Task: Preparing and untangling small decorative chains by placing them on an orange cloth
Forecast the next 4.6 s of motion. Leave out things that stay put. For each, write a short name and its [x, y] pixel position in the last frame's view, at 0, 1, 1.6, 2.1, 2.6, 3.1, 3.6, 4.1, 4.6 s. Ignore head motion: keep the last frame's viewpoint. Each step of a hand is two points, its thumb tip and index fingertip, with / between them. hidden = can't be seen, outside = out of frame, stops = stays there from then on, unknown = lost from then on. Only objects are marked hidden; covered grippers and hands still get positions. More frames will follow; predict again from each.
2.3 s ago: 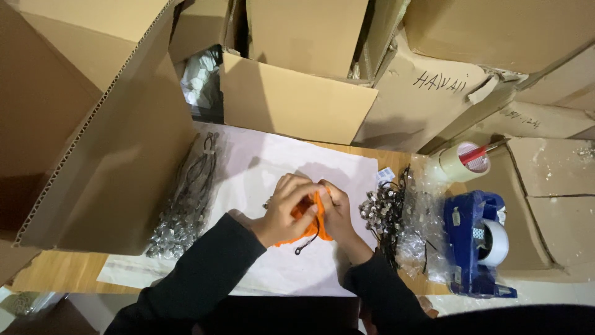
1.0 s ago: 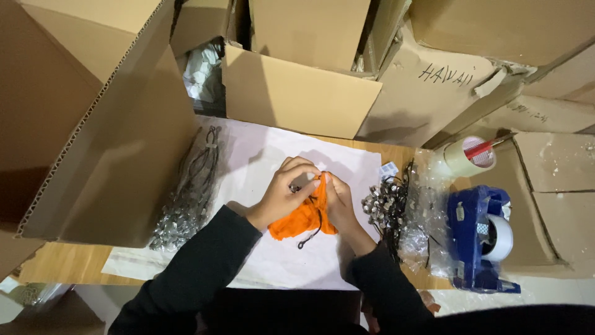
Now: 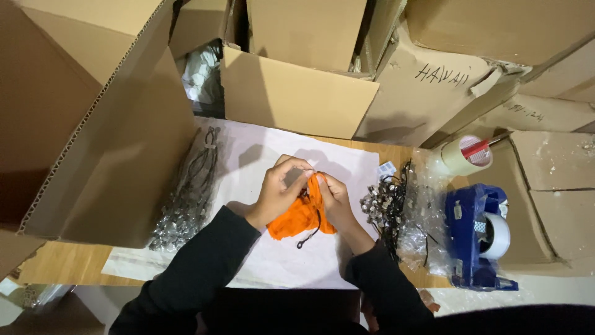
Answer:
black cord chain with metal beads: [304, 191] [292, 192] [294, 193] [293, 194] [294, 193] [305, 198] [307, 199] [307, 199] [309, 194]
left hand: [311, 173]/[311, 168] [245, 129]/[242, 125] [243, 130]/[241, 125] [240, 129]/[240, 125] [243, 131]/[238, 124] [312, 182]/[314, 170] [307, 177]/[311, 178] [309, 174]/[311, 175] [303, 167]/[305, 169]
right hand: [320, 175]/[314, 191] [308, 183]/[310, 202] [298, 191]/[293, 191] [297, 187]/[297, 198] [301, 187]/[301, 198] [321, 171]/[319, 193] [312, 180]/[317, 199] [316, 175]/[317, 196] [317, 178]/[313, 190]

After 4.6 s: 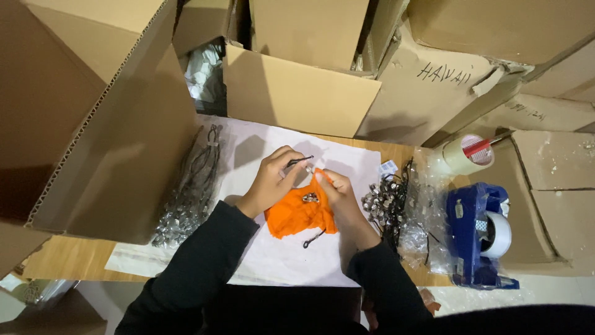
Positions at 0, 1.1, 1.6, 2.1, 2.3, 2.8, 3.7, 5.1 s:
black cord chain with metal beads: [311, 191] [305, 172] [305, 172] [310, 170] [312, 179] [314, 174] [309, 168] [301, 167]
left hand: [305, 163]/[307, 165] [296, 152]/[298, 154] [287, 145]/[290, 147] [292, 151]/[290, 152] [316, 176]/[309, 162] [310, 168]/[311, 175] [308, 171]/[307, 174] [295, 159]/[294, 158]
right hand: [318, 175]/[314, 187] [313, 181]/[313, 194] [314, 177]/[304, 181] [319, 174]/[317, 178] [323, 172]/[320, 176] [330, 164]/[315, 157] [323, 169]/[325, 157] [312, 172]/[307, 183]

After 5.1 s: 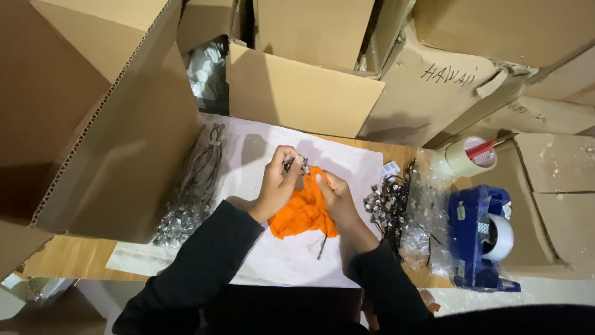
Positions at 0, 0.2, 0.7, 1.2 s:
left hand: [297, 160]/[295, 158] [315, 172]/[313, 164] [310, 166]/[313, 169] [305, 162]/[309, 165]

